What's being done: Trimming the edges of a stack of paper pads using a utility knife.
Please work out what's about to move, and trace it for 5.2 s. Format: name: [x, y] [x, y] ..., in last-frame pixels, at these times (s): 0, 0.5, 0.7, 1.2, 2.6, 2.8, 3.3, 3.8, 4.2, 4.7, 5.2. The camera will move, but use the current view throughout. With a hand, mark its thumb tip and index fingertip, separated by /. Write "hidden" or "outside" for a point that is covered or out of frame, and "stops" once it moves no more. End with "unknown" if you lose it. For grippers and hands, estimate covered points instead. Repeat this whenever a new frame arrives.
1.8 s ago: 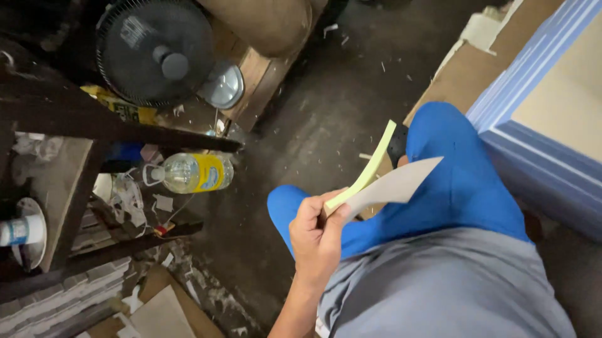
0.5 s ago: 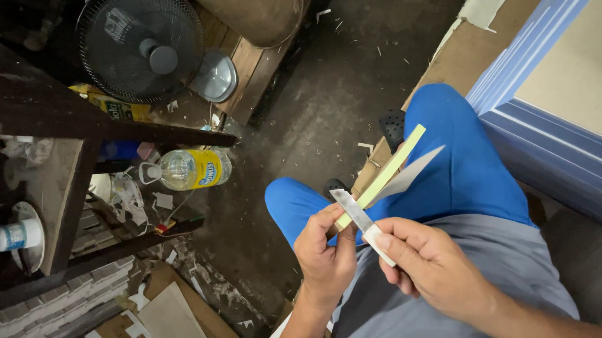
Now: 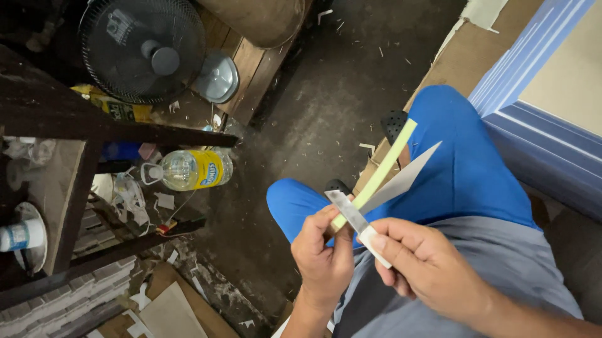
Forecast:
yellow paper pad with cardboard backing: [379, 177] [379, 175] [379, 178] [375, 178] [341, 162] [348, 164] [353, 164] [357, 166] [375, 173] [380, 174] [383, 180]
white-handled utility knife: [359, 227] [359, 226] [362, 226] [363, 234] [357, 236] [357, 236] [354, 229] [355, 224] [368, 209] [362, 203] [370, 212]
left hand: [348, 218]/[338, 211] [351, 220]/[343, 211] [349, 219]/[342, 211] [346, 220]/[338, 212] [333, 205]/[318, 195] [337, 207]/[321, 194] [344, 209]/[330, 197] [346, 210]/[335, 196] [353, 210]/[343, 198] [357, 212]/[349, 205] [357, 215]/[350, 206]
right hand: [378, 241]/[361, 241] [380, 239]/[361, 235] [383, 240]/[366, 239] [382, 247]/[363, 241] [374, 254]/[358, 247] [374, 255]/[358, 247] [362, 249]/[349, 252] [362, 241]/[351, 249] [385, 215]/[374, 229] [377, 210]/[368, 224] [387, 220]/[379, 235]

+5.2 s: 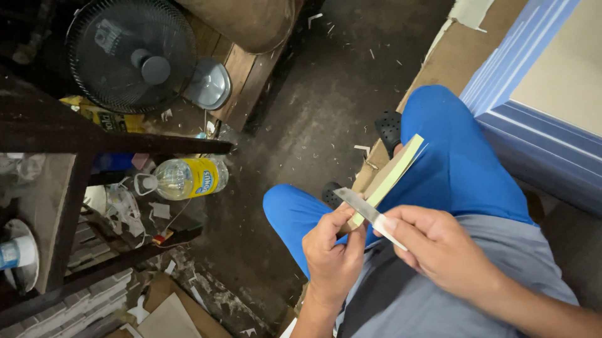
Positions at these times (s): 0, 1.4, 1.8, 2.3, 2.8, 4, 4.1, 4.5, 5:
yellow paper pad with cardboard backing: [384, 184] [377, 177] [356, 192] [337, 216] [342, 229] [328, 165] [328, 163] [327, 165] [330, 169]
white-handled utility knife: [372, 216] [355, 199] [378, 177] [375, 182] [372, 186] [344, 267] [344, 265] [347, 264] [347, 260]
left hand: [359, 219]/[352, 211] [354, 219]/[346, 209] [347, 217]/[338, 204] [333, 217]/[309, 195] [336, 223]/[316, 204] [317, 210]/[296, 202] [318, 211]/[298, 202] [321, 213]/[299, 205] [323, 215]/[304, 209]
right hand: [389, 224]/[381, 239] [358, 226]/[367, 198] [362, 186]/[368, 186] [349, 194]/[330, 169] [354, 199]/[338, 193] [353, 280]/[351, 296] [352, 275]/[350, 293] [354, 269]/[351, 288] [353, 263]/[347, 283]

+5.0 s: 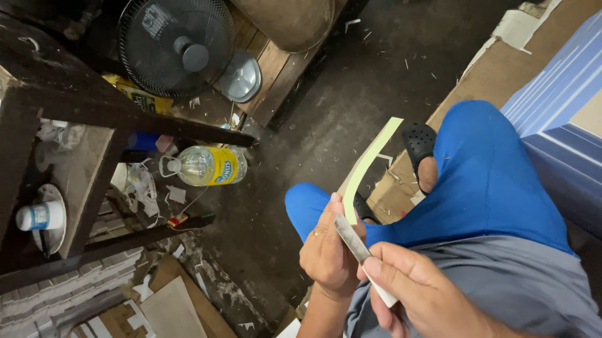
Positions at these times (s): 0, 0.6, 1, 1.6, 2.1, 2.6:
yellow paper pad with cardboard backing: [365, 165] [366, 170] [364, 190] [370, 207] [393, 241] [404, 235]
white-handled utility knife: [366, 259] [395, 215] [412, 185] [406, 127] [372, 150] hidden
left hand: [349, 210]/[333, 200] [352, 214]/[335, 198] [358, 212]/[335, 188] [316, 209]/[323, 174] [342, 196]/[345, 180] [329, 191]/[330, 174]
right hand: [373, 263]/[362, 283] [401, 216]/[384, 237] [394, 186]/[394, 169] [379, 136]/[369, 148] [351, 159]/[346, 166] [344, 191]/[356, 204]

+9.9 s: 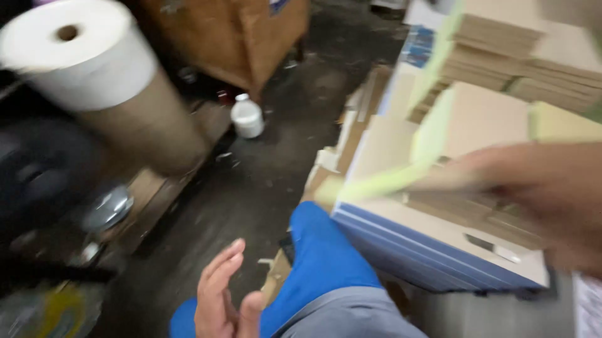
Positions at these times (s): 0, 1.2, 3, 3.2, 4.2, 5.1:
white-handled utility knife: [493, 248] hidden hidden hidden outside outside
yellow paper pad with cardboard backing: hidden [232, 275] [232, 295] [233, 293] [249, 292] [255, 294]
left hand: [263, 285]/[240, 256] outside/[186, 306] [217, 324]/[215, 324] [219, 325]/[216, 321] outside/[225, 332] outside/[232, 331]

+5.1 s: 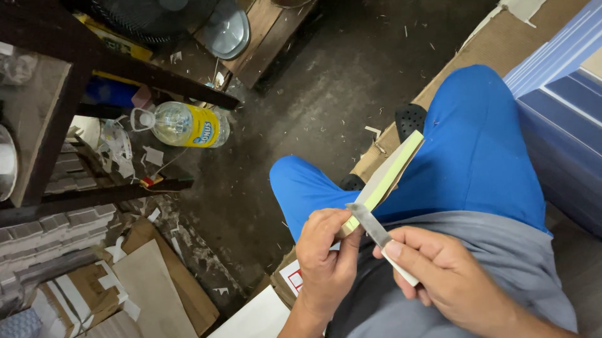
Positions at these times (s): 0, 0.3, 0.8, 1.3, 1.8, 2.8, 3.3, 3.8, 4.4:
white-handled utility knife: [383, 242] [378, 239] [378, 243] [385, 251] [380, 240] [379, 237] [373, 226] [394, 222] [384, 223]
yellow paper pad with cardboard backing: [384, 182] [395, 188] [394, 188] [379, 180] [379, 181] [378, 180] [381, 176] [388, 182] [403, 186]
left hand: [360, 225]/[351, 213] [363, 236]/[358, 222] [365, 238]/[359, 219] [361, 224]/[353, 208] [371, 227]/[353, 208] [373, 225]/[355, 205] [369, 226]/[355, 205] [363, 225]/[358, 207] [373, 227]/[369, 212]
right hand: [394, 248]/[379, 256] [389, 246]/[373, 253] [389, 249]/[374, 257] [391, 256]/[375, 259] [388, 249]/[370, 254] [384, 240]/[366, 248] [380, 235]/[364, 246] [401, 226]/[385, 240] [395, 221]/[381, 241]

